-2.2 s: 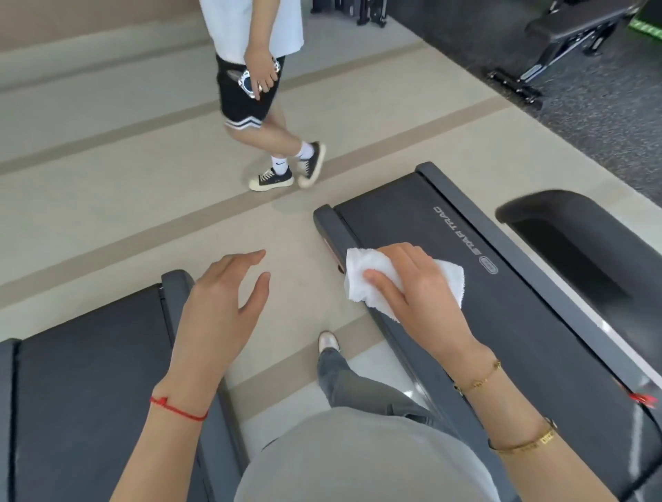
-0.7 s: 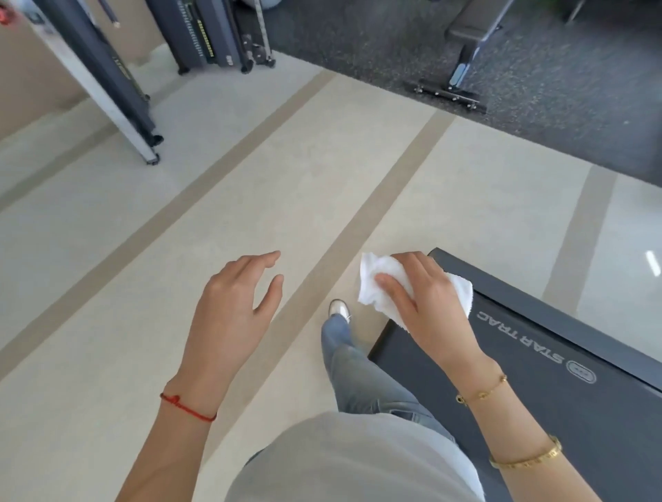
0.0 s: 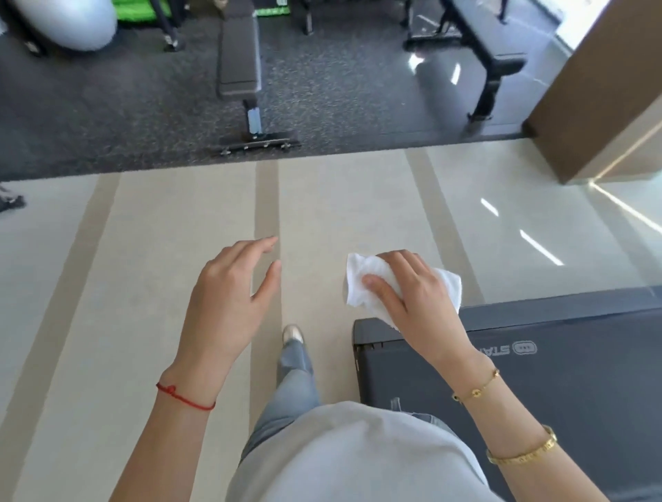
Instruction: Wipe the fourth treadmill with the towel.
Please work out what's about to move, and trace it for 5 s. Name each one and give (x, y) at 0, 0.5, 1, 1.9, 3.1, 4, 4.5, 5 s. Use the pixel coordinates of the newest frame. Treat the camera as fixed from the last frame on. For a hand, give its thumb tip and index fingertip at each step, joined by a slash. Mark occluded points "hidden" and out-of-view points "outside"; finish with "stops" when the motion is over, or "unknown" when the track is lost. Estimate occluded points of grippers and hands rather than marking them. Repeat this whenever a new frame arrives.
white towel: (385, 276) (410, 141) (504, 98) outside outside outside outside outside
left hand: (272, 264)/(273, 242) (341, 103)/(348, 94) (464, 56)/(473, 52) outside outside outside outside outside
right hand: (369, 273)/(376, 271) (403, 133)/(408, 143) (499, 88)/(502, 101) outside outside outside outside outside

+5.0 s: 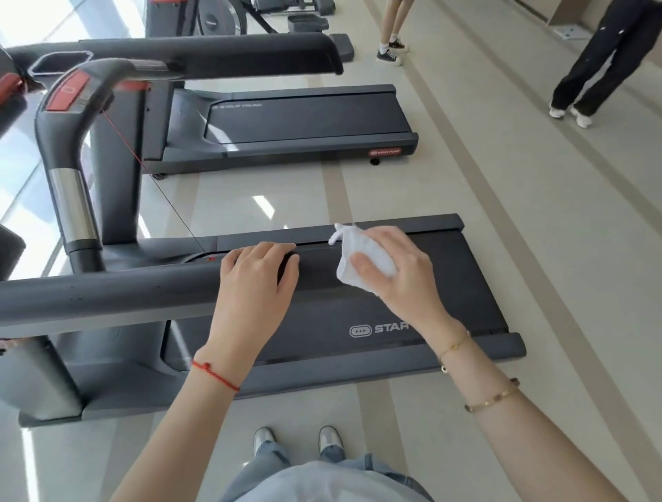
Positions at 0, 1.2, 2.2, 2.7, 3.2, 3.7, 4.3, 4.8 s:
white towel: (368, 253) (352, 241) (20, 295) outside outside outside outside outside
left hand: (290, 259)/(291, 252) (284, 262)/(284, 249) outside outside outside outside outside outside
right hand: (356, 252)/(357, 244) (337, 231)/(361, 251) outside/(18, 262) outside outside outside outside outside/(2, 280)

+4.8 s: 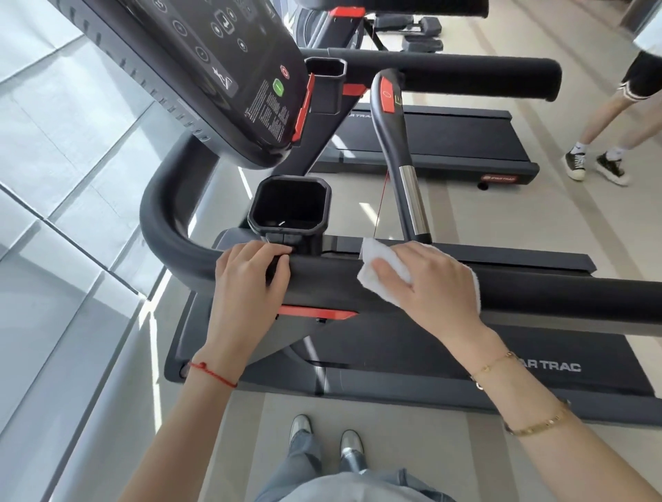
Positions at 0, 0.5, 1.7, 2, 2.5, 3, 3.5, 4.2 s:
white towel: (393, 265) (402, 275) (378, 208) (298, 161) (290, 180) (305, 185) (323, 197) (321, 195)
left hand: (280, 258)/(288, 252) (331, 264)/(337, 257) (279, 218)/(283, 204) (251, 197)/(248, 185) (263, 200)/(260, 185) stops
right hand: (383, 257)/(391, 265) (389, 269)/(397, 260) (365, 203)/(371, 207) (282, 163)/(296, 158) (278, 183)/(280, 176) (299, 182)/(304, 176) (311, 194)/(324, 178) (310, 193)/(326, 183)

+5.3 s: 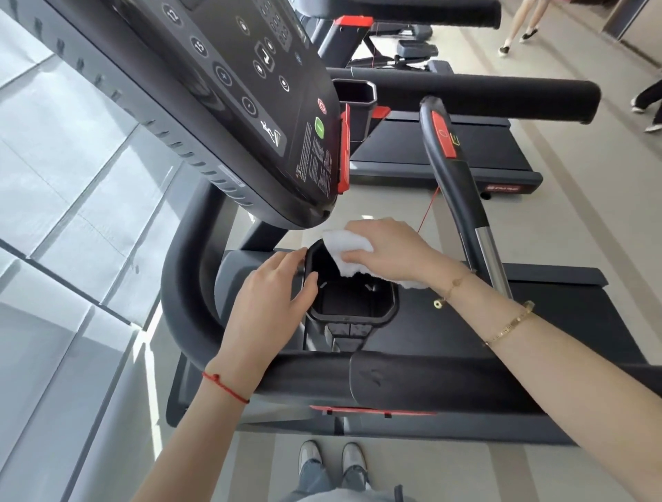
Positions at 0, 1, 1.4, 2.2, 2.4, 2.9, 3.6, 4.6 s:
white towel: (352, 248) (385, 303) (388, 290) (351, 224) (333, 251) (329, 248) (374, 255) (378, 271)
left hand: (313, 272)/(307, 245) (298, 291)/(309, 270) (295, 295)/(301, 274) (313, 277)/(301, 250) (316, 277)/(303, 252) (314, 275)/(305, 251) stops
right hand: (343, 251)/(356, 249) (360, 333)/(349, 302) (369, 335)/(358, 313) (341, 231)/(342, 203) (320, 249)/(324, 234) (325, 250)/(325, 246) (367, 244)/(376, 243) (370, 266)/(379, 253)

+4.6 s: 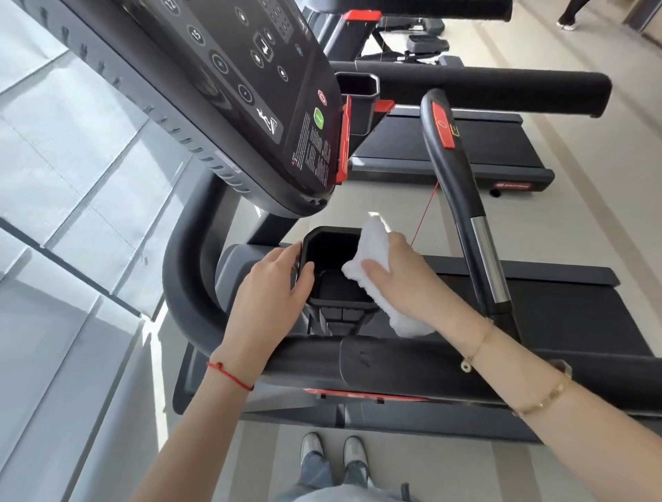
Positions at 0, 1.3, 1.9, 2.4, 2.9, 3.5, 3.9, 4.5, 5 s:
white towel: (374, 261) (374, 258) (386, 285) (369, 283) (366, 280) (337, 245) (332, 243) (333, 246) (376, 269)
left hand: (309, 261)/(306, 242) (310, 262)/(304, 239) (307, 263)/(302, 243) (298, 260)/(304, 246) (304, 263)/(302, 245) (311, 259)/(304, 242) (310, 260)/(306, 241) (310, 260)/(309, 243) (313, 260)/(304, 228)
right hand: (366, 255)/(377, 244) (363, 251)/(375, 237) (375, 291)/(383, 251) (346, 316)/(346, 303) (342, 312)/(354, 309) (327, 235)/(336, 227) (328, 232)/(337, 233) (323, 229)/(327, 230) (366, 263)/(382, 243)

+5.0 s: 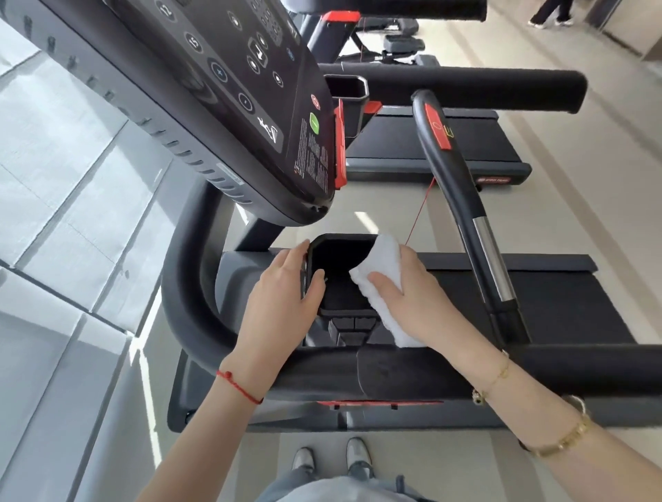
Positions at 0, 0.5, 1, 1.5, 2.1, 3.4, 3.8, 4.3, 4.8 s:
white towel: (383, 273) (386, 278) (383, 267) (345, 255) (381, 275) (410, 370) (422, 371) (563, 368) (661, 365)
left hand: (319, 269)/(307, 237) (318, 267)/(309, 236) (316, 268)/(306, 237) (316, 269)/(308, 243) (316, 285)/(308, 254) (290, 350)/(304, 337) (351, 363)/(358, 341) (490, 361)/(485, 345) (583, 356)/(570, 345)
right hand: (373, 268)/(386, 247) (377, 274)/(393, 271) (373, 265)/(378, 235) (342, 247)/(336, 230) (371, 263)/(383, 247) (386, 364)/(388, 341) (405, 365)/(404, 338) (559, 354)/(543, 339) (654, 344)/(646, 356)

